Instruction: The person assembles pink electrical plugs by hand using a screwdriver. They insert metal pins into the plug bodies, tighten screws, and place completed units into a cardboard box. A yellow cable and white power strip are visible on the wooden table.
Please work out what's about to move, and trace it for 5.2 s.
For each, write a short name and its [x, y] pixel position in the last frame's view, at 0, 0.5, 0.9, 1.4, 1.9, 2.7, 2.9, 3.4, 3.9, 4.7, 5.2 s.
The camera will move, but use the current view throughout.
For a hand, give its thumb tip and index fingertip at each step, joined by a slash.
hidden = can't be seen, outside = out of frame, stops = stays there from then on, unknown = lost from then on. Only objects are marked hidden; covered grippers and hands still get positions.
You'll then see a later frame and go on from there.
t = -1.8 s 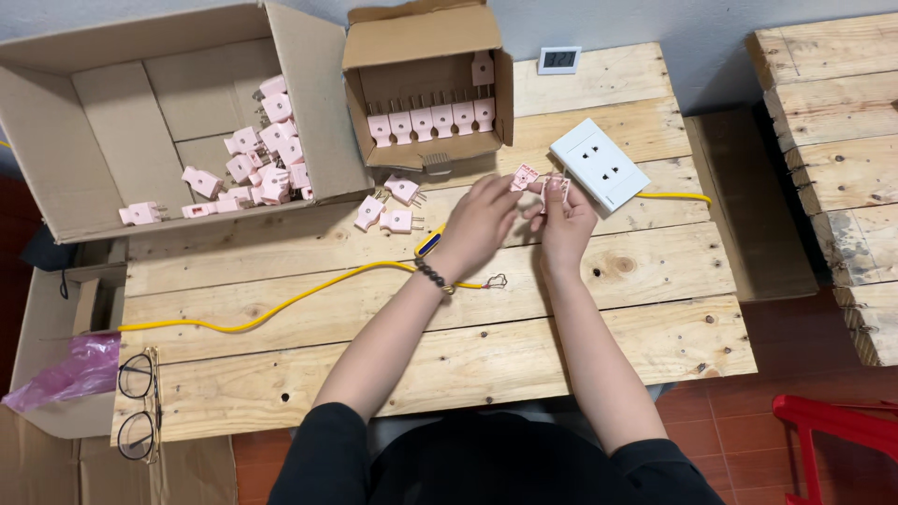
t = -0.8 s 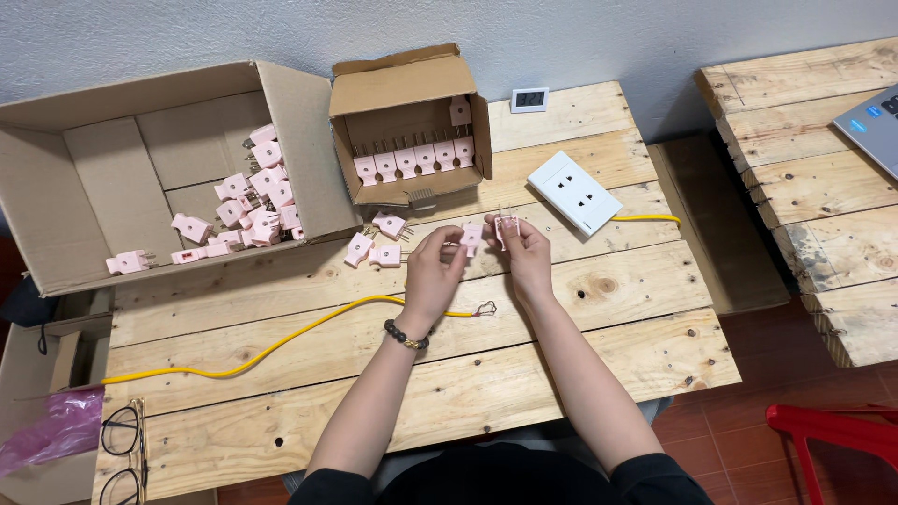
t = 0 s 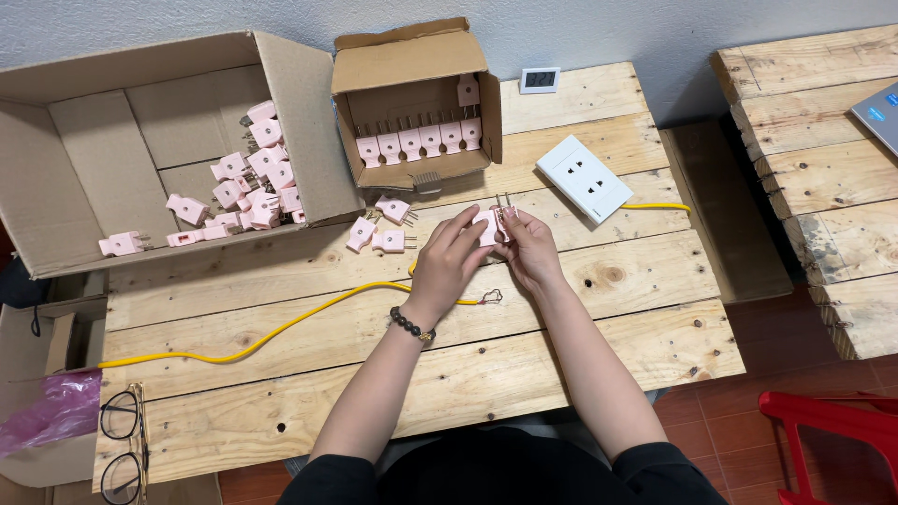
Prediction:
pink electrical plug: [504, 223] [499, 223] [489, 227] [489, 223] [490, 223] [459, 242] [466, 240] [468, 231] [488, 211] [477, 227] [483, 220]
left hand: [491, 247]/[485, 224] [496, 249]/[477, 239] [492, 250]/[489, 227] [487, 249]/[488, 216] [486, 249]/[488, 216] [561, 219]/[561, 225] [570, 218]/[568, 222] [574, 213]/[581, 209] [459, 226]/[440, 231] [470, 230]/[451, 218] [477, 220]/[456, 210]
right hand: [505, 205]/[494, 212] [496, 211]/[492, 208] [509, 205]/[489, 209] [479, 236]/[479, 213] [476, 237]/[480, 213] [474, 246]/[466, 247] [476, 257]/[453, 255] [484, 223]/[464, 214] [485, 222]/[485, 200] [470, 240]/[471, 220] [475, 230]/[479, 212]

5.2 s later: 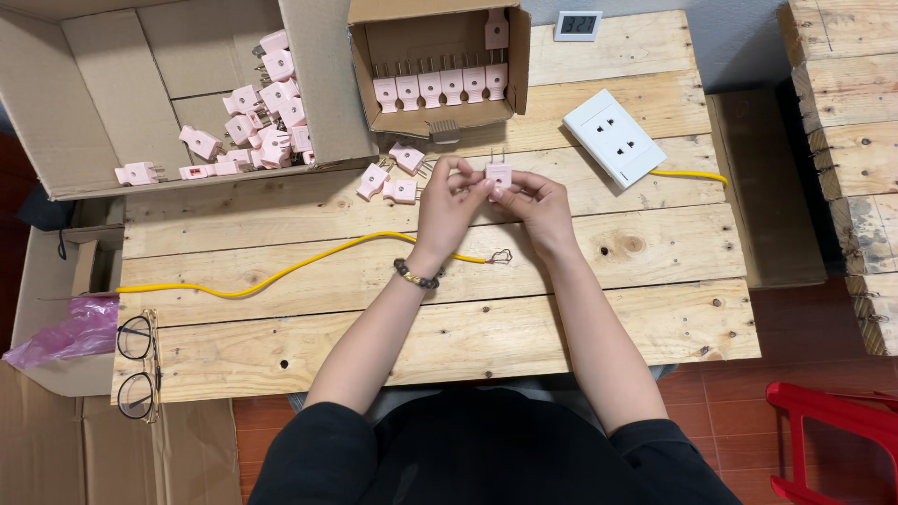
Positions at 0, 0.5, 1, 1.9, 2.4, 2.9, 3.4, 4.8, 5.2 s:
pink electrical plug: [498, 178] [570, 143] [559, 147] [516, 179] [528, 163] [556, 153] [537, 158] [483, 194] [470, 199]
yellow and blue screwdriver: [474, 186] [474, 186] [474, 186] [459, 195] [453, 198] [449, 195] [443, 198] [442, 200] [430, 192]
left hand: [492, 176]/[471, 165] [534, 176]/[538, 163] [521, 178]/[521, 179] [519, 169]/[523, 158] [456, 205]/[460, 183] [434, 198]/[445, 186] [429, 203]/[444, 192] [464, 206]/[462, 204] [460, 197]/[460, 198]
right hand: [489, 188]/[495, 170] [556, 141]/[560, 136] [545, 147]/[549, 142] [512, 165]/[505, 170] [523, 161]/[519, 158] [556, 149]/[545, 152] [540, 158]/[532, 155] [485, 194]/[483, 190] [500, 181]/[497, 179]

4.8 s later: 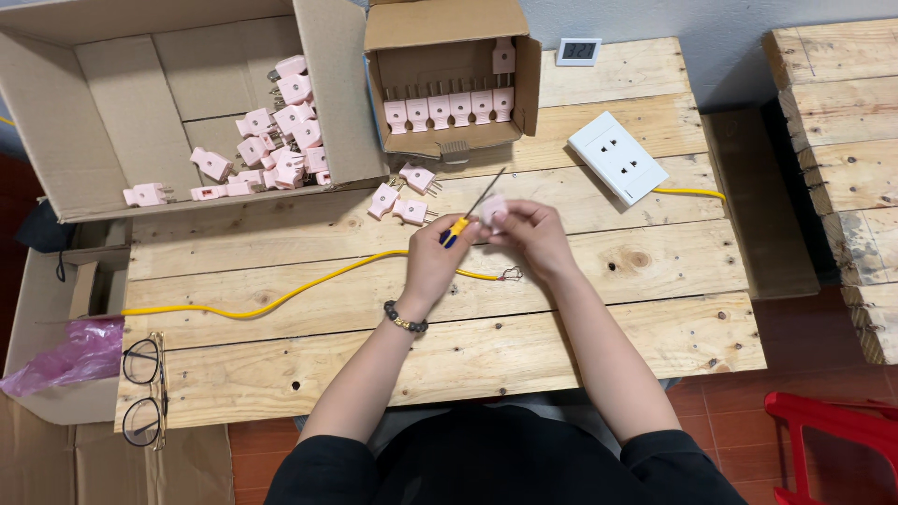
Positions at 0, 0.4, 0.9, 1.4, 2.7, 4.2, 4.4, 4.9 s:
pink electrical plug: [492, 212] [481, 217] [477, 216] [477, 217] [548, 178] [534, 187] stops
yellow and blue screwdriver: [463, 220] [457, 213] [449, 214] [449, 215] [473, 216] [481, 227] stops
right hand: [495, 211]/[492, 207] [509, 199]/[505, 196] [515, 177]/[513, 173] [500, 189]/[496, 191] [538, 184]/[538, 174] [526, 196]/[532, 187] stops

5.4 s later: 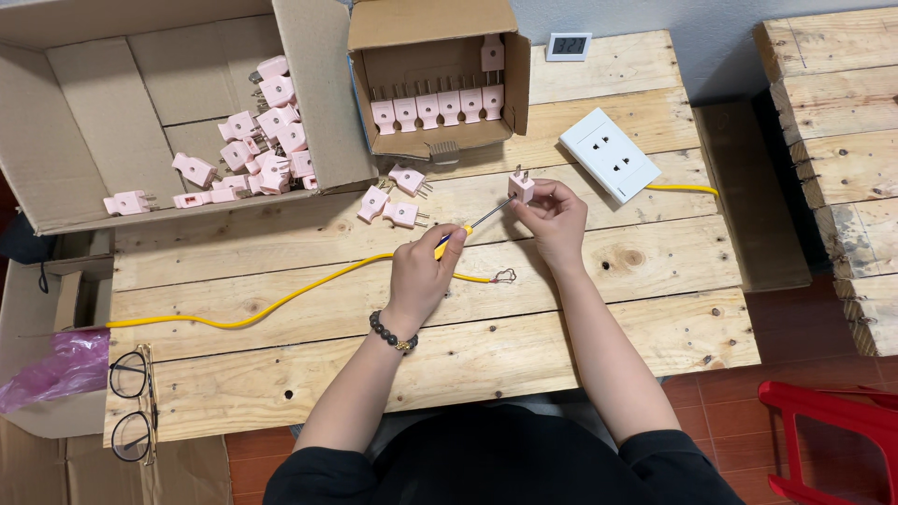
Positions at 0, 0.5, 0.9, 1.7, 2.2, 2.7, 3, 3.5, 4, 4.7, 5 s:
left hand: [461, 233]/[460, 229] [459, 234]/[461, 222] [451, 231]/[451, 220] [454, 232]/[453, 222] [451, 233]/[448, 221] [459, 240]/[461, 232] [444, 221]/[465, 231] [466, 245]/[473, 226] [462, 234]/[479, 235] [466, 248]/[472, 232] [470, 250]/[474, 232]

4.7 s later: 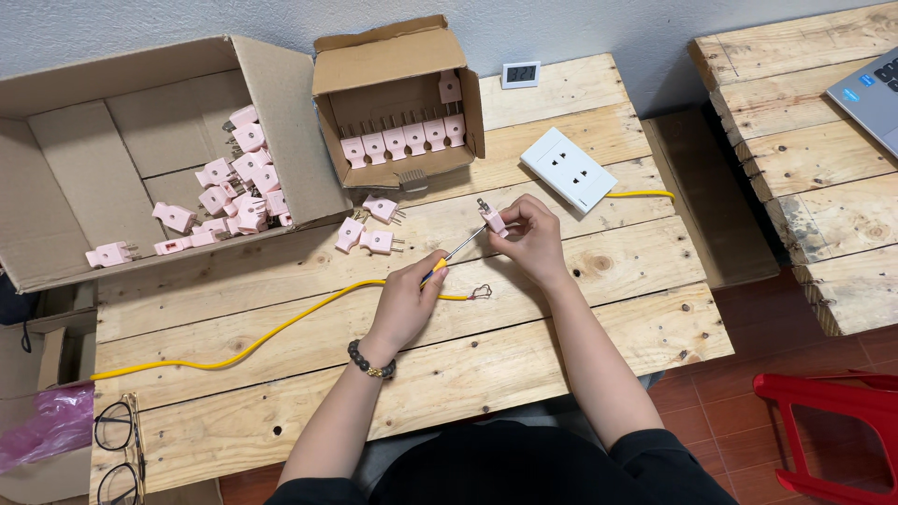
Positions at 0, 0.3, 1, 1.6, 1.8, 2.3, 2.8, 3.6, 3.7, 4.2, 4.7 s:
pink electrical plug: [494, 222] [494, 221] [514, 190] [525, 190] [504, 188] hidden hidden [429, 91] stops
yellow and blue screwdriver: [443, 261] [446, 264] [447, 261] [431, 253] [427, 257] [447, 289] [446, 281] [454, 294] [456, 295] [456, 263] [436, 246]
pink electrical plug: [382, 209] [382, 209] [382, 209] [382, 209] [382, 209] [382, 209] [382, 209] [368, 200] [368, 199] [486, 199] [498, 205]
left hand: [441, 269]/[446, 253] [445, 271]/[448, 253] [446, 265]/[454, 250] [431, 260]/[437, 245] [432, 263]/[435, 242] [450, 297]/[449, 273] [450, 289]/[448, 267] [451, 302]/[459, 279] [453, 302]/[461, 279] [455, 273]/[455, 255] [435, 256]/[431, 244]
right hand: [487, 230]/[500, 216] [486, 231]/[500, 216] [504, 201]/[510, 188] [516, 198]/[514, 185] [498, 197]/[504, 181] [445, 100]/[426, 98] [445, 103]/[425, 99] [382, 211]/[381, 206] [385, 212]/[380, 203] [491, 202]/[482, 189] [512, 213]/[495, 195]

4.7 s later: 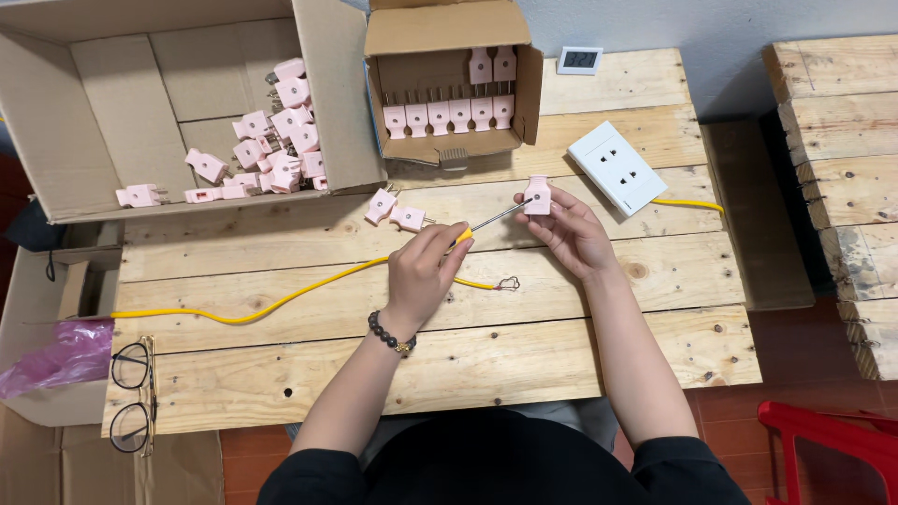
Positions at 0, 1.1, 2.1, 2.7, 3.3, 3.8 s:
left hand: [466, 241]/[465, 228] [466, 239]/[468, 229] [453, 230]/[463, 226] [444, 224]/[458, 234] [459, 238]/[461, 214] [449, 230]/[455, 224]
right hand: [551, 206]/[534, 186] [544, 205]/[523, 193] [531, 216]/[529, 198] [534, 214]/[535, 191] [529, 219]/[531, 193] [525, 222]/[527, 195]

